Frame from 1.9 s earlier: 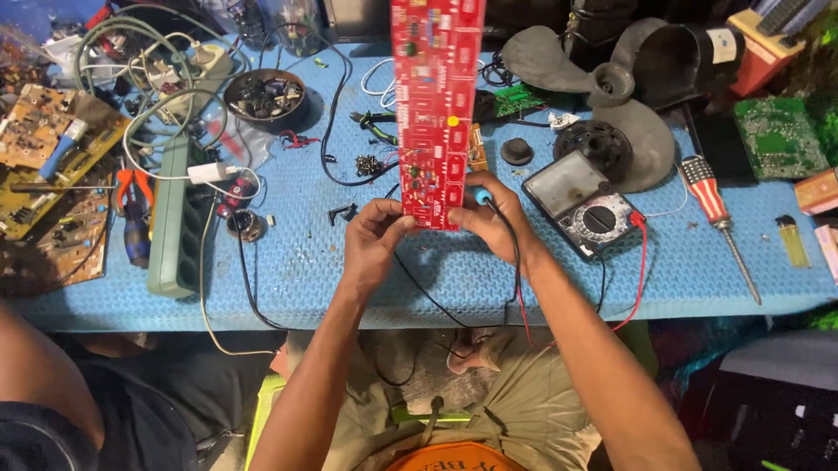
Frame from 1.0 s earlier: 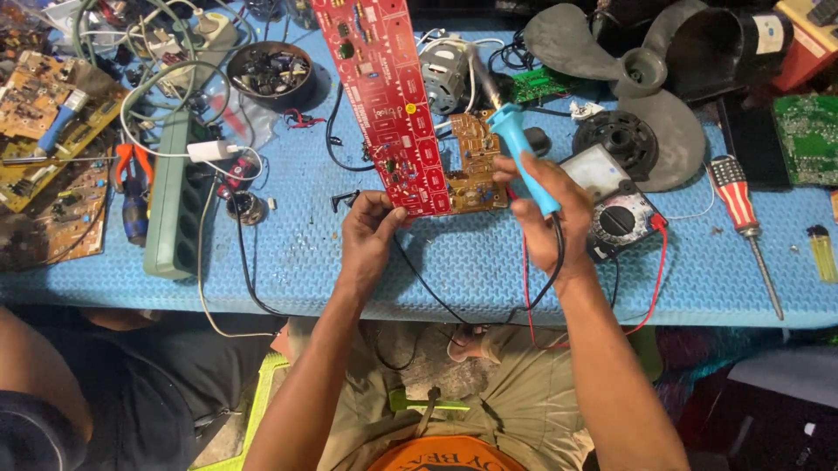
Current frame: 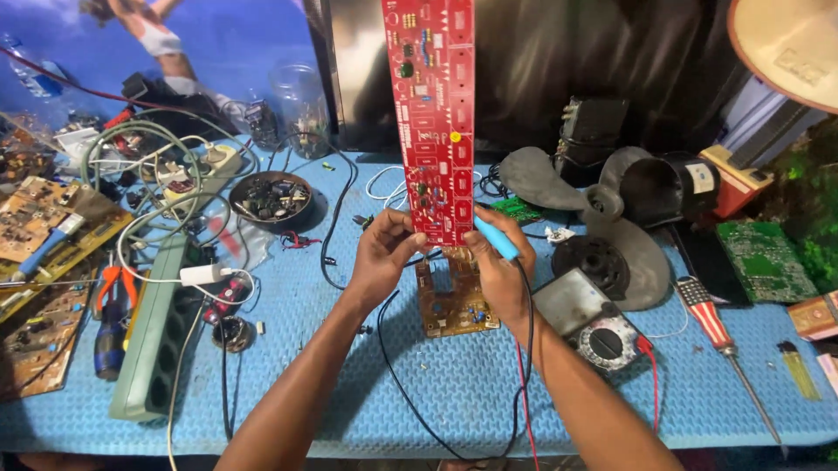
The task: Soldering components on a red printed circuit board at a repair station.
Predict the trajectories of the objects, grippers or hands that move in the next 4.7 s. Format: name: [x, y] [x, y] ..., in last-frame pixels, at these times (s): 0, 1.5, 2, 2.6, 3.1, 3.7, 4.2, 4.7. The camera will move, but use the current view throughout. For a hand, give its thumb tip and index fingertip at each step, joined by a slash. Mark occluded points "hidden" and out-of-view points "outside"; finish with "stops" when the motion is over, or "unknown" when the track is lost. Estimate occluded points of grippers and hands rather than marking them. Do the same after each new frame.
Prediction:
long red circuit board: [436, 124] [409, 148] [407, 155] stops
blue-handled soldering iron: [487, 230] [463, 207] [458, 211] [457, 213] stops
left hand: [429, 237]/[419, 230] [415, 254]/[414, 225] [413, 249]/[412, 223] stops
right hand: [471, 229]/[480, 206] [451, 241]/[454, 224] [448, 241]/[448, 233] [449, 242]/[451, 238] stops

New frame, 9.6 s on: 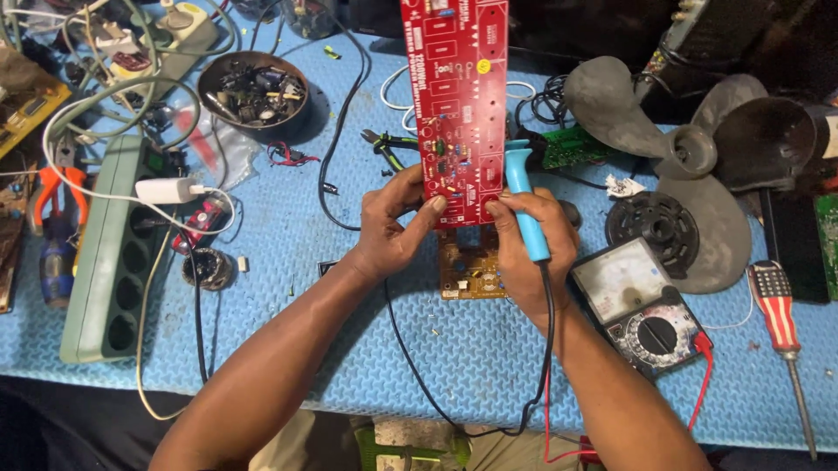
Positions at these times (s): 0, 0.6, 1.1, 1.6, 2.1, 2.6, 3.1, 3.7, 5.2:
long red circuit board: [458, 67] [461, 67] [460, 68] [460, 68] [462, 68] [453, 68] [439, 65] [468, 77] [468, 80]
left hand: [440, 201]/[441, 163] [441, 200]/[444, 163] [441, 201]/[442, 163] [441, 201]/[443, 165] [443, 200]/[443, 162] [436, 190]/[447, 156] [421, 175]/[436, 150] [427, 184]/[446, 154] [433, 184]/[432, 165]
right hand: [497, 204]/[505, 201] [498, 203]/[507, 199] [496, 204]/[505, 200] [497, 201]/[505, 200] [496, 203]/[504, 201] [497, 203]/[505, 200] [493, 204]/[497, 196] [471, 211]/[502, 196] [477, 210]/[504, 197]

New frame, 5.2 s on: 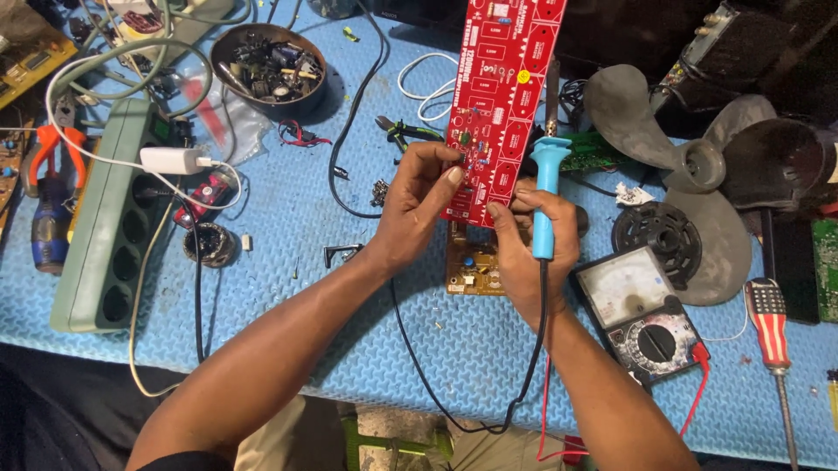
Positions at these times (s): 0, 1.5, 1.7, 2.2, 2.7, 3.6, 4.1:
long red circuit board: [501, 72] [493, 77] [493, 75] [491, 76] [486, 78] [473, 83] [470, 85]
left hand: [456, 176]/[456, 156] [456, 184]/[434, 165] [456, 186]/[440, 148] [456, 174]/[471, 153] [460, 171]/[472, 161] [456, 167]/[466, 151] [455, 168]/[465, 152]
right hand: [495, 206]/[525, 195] [491, 208]/[518, 203] [492, 208]/[519, 202] [489, 209]/[517, 201] [489, 210]/[515, 202] stops

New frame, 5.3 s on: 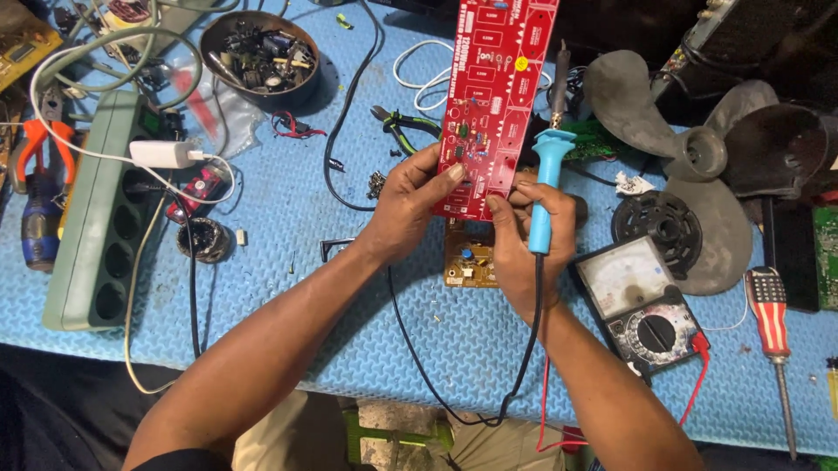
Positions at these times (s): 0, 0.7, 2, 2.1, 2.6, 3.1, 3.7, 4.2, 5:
long red circuit board: [499, 60] [513, 61] [522, 62] [523, 61] [526, 63] [522, 62] [525, 62] [523, 62] [507, 52]
blue-handled soldering iron: [553, 149] [554, 151] [558, 153] [559, 153] [565, 154] [557, 152] [559, 152] [561, 151] [577, 143]
left hand: [462, 171]/[473, 140] [475, 183]/[475, 133] stops

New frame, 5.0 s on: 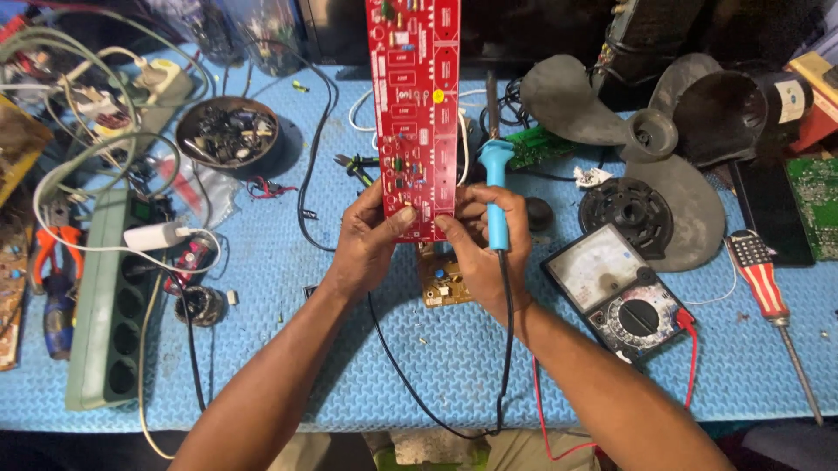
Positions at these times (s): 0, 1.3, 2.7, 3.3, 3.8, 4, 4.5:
long red circuit board: [415, 94] [442, 80] [384, 119] stops
blue-handled soldering iron: [496, 158] [506, 161] [469, 174] stops
left hand: [417, 211]/[407, 162] outside [361, 159]/[390, 147] [374, 163]/[391, 142] [378, 177]/[347, 156] [388, 175]/[378, 162] [381, 171]/[384, 163]
right hand: [442, 218]/[474, 193] [469, 205]/[491, 198] [440, 225]/[457, 215] stops

